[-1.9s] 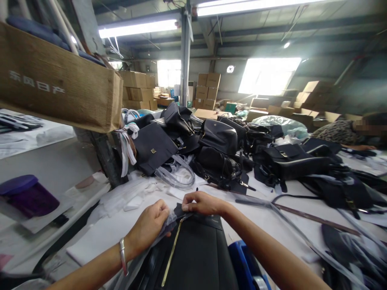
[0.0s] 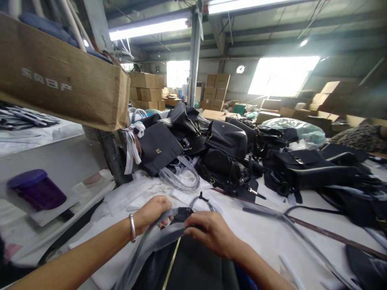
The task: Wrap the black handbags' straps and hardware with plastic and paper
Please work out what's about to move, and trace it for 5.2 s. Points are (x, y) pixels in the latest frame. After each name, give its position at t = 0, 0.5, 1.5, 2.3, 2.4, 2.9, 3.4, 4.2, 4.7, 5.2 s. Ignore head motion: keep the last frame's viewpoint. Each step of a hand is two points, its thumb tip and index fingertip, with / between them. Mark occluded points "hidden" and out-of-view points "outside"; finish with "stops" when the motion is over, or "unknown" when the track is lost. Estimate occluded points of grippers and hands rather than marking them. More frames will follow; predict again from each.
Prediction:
black handbag with gold zipper: (189, 264) (189, 259) (188, 263) (189, 261) (190, 262) (191, 259) (188, 258) (185, 264) (187, 266) (188, 247)
clear plastic strap sleeve: (148, 242) (150, 247) (151, 251) (146, 261) (144, 263) (147, 255) (147, 251) (148, 251) (170, 241) (177, 184)
left hand: (177, 204)/(172, 211) (184, 216)/(179, 225) (183, 223)/(177, 233) (179, 213)/(180, 219) (181, 211)/(181, 218) (187, 207)/(186, 212) (193, 208)/(192, 211) (198, 216)/(198, 213) (167, 246)/(169, 250) (205, 188)/(211, 177)
right hand: (186, 233)/(184, 231) (186, 225)/(185, 225) (188, 226)/(187, 226) (197, 218)/(194, 220) (193, 222)/(192, 222) (200, 220)/(199, 215) (201, 221)/(201, 221) (200, 223)/(196, 206) (199, 226)/(196, 225) (199, 222)/(199, 222)

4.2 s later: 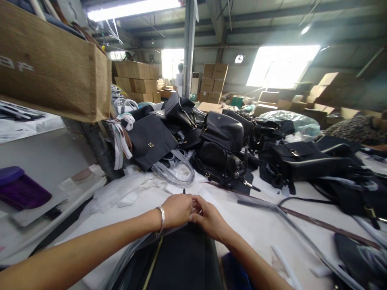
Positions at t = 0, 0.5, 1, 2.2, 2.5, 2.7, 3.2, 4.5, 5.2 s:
black handbag with gold zipper: (175, 261) (176, 265) (178, 245) (171, 259) (173, 247) (172, 243) (176, 227) (174, 231) (174, 234)
clear plastic strap sleeve: (136, 250) (156, 240) (166, 179) (176, 191) (186, 188) (180, 179) (194, 165) (188, 169) (188, 171)
left hand: (190, 211)/(191, 208) (152, 247)/(157, 249) (197, 183)/(203, 171) (191, 194)/(186, 207) (188, 189)/(191, 198) (194, 192)/(195, 202) (193, 177)/(197, 183) (190, 168)/(198, 175) (192, 159)/(195, 160)
right hand: (192, 218)/(188, 201) (191, 221)/(188, 220) (192, 218)/(192, 218) (194, 205)/(196, 209) (203, 202)/(206, 211) (202, 184)/(203, 194) (203, 177)/(203, 184) (199, 185)/(198, 194) (192, 196)/(193, 199)

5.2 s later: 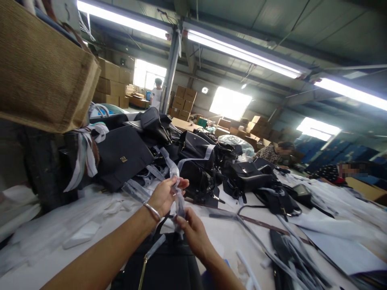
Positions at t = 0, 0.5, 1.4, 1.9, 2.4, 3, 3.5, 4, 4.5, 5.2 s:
black handbag with gold zipper: (163, 264) (163, 265) (159, 278) (166, 276) (163, 262) (159, 266) (158, 270) (156, 268) (171, 261) (153, 260)
clear plastic strap sleeve: (178, 192) (180, 185) (184, 185) (189, 191) (164, 194) (201, 224) stops
left hand: (178, 179)/(182, 180) (182, 176)/(186, 178) (192, 174)/(192, 178) (208, 226)/(204, 227) (163, 194)/(162, 209) (168, 187)/(170, 192) (165, 188)/(166, 191) (166, 191)/(166, 196) (175, 213)/(173, 223) (174, 193)/(174, 197)
right hand: (180, 216)/(179, 219) (185, 226)/(186, 233) (179, 247)/(179, 244) (206, 200)/(206, 199) (176, 205)/(178, 212) (160, 212)/(160, 217) (158, 222)/(159, 226) (161, 216)/(159, 228) (172, 194)/(165, 207) (162, 218)/(160, 225)

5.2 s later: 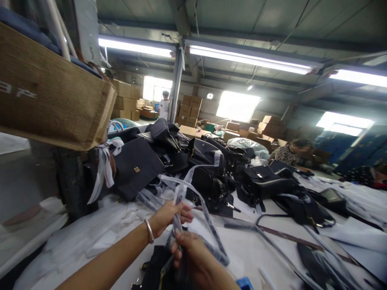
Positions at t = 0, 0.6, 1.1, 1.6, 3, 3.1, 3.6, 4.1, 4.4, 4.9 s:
black handbag with gold zipper: (168, 274) (172, 280) (177, 283) (174, 282) (180, 285) (179, 282) outside outside outside (178, 283)
clear plastic strap sleeve: (179, 205) (180, 212) (181, 212) (180, 216) (185, 218) (183, 219) (183, 227) (182, 223) (182, 225) (189, 213)
left hand: (186, 202)/(186, 206) (182, 200)/(182, 207) (187, 211)/(190, 219) (178, 200)/(180, 201) (184, 205)/(184, 208) (184, 206)/(184, 208) (188, 213)/(189, 221) (178, 208)/(184, 210) (185, 215)/(185, 218) (196, 213)/(198, 219)
right hand: (175, 228)/(173, 236) (182, 223)/(180, 232) (184, 223)/(180, 226) (187, 227)/(186, 240) (188, 228)/(189, 242) (188, 229)/(189, 243) (186, 237)/(181, 242) (189, 236)/(192, 251) (189, 241)/(189, 255) (193, 229)/(189, 240)

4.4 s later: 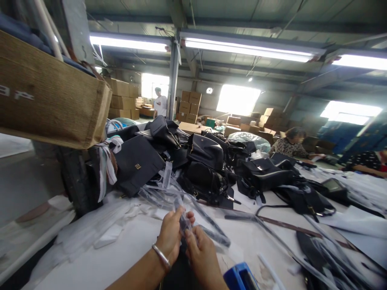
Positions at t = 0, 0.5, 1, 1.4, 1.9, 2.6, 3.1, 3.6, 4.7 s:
black handbag with gold zipper: (180, 275) (178, 267) (163, 253) (177, 271) (176, 275) (180, 256) (179, 265) (177, 267) (180, 265)
clear plastic strap sleeve: (182, 216) (188, 205) (202, 219) (192, 177) (182, 179) (178, 186) (174, 192) (173, 195) (170, 193)
left hand: (184, 207)/(184, 209) (194, 204)/(197, 210) (209, 216)/(210, 226) (197, 165)/(202, 171) (187, 161)/(191, 166) (181, 173)/(184, 176) (180, 186)/(180, 188) (177, 184)/(177, 187) (181, 197)/(181, 203)
right hand: (188, 230)/(189, 243) (192, 219)/(189, 230) (198, 231)/(195, 225) (188, 203)/(185, 207) (181, 232)/(177, 230) (179, 202)/(175, 209) (180, 213)/(179, 227) (180, 213)/(176, 224) (175, 209)/(174, 216)

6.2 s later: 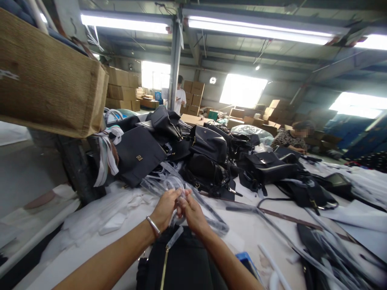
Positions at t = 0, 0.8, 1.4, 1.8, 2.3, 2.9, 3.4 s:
black handbag with gold zipper: (180, 261) (180, 272) outside outside outside outside outside
clear plastic strap sleeve: (177, 189) (178, 201) (173, 194) stops
left hand: (184, 189)/(189, 192) (178, 187)/(178, 193) outside unknown
right hand: (180, 198)/(178, 200) (185, 222)/(183, 221) outside outside outside outside/(149, 252) outside/(132, 284)

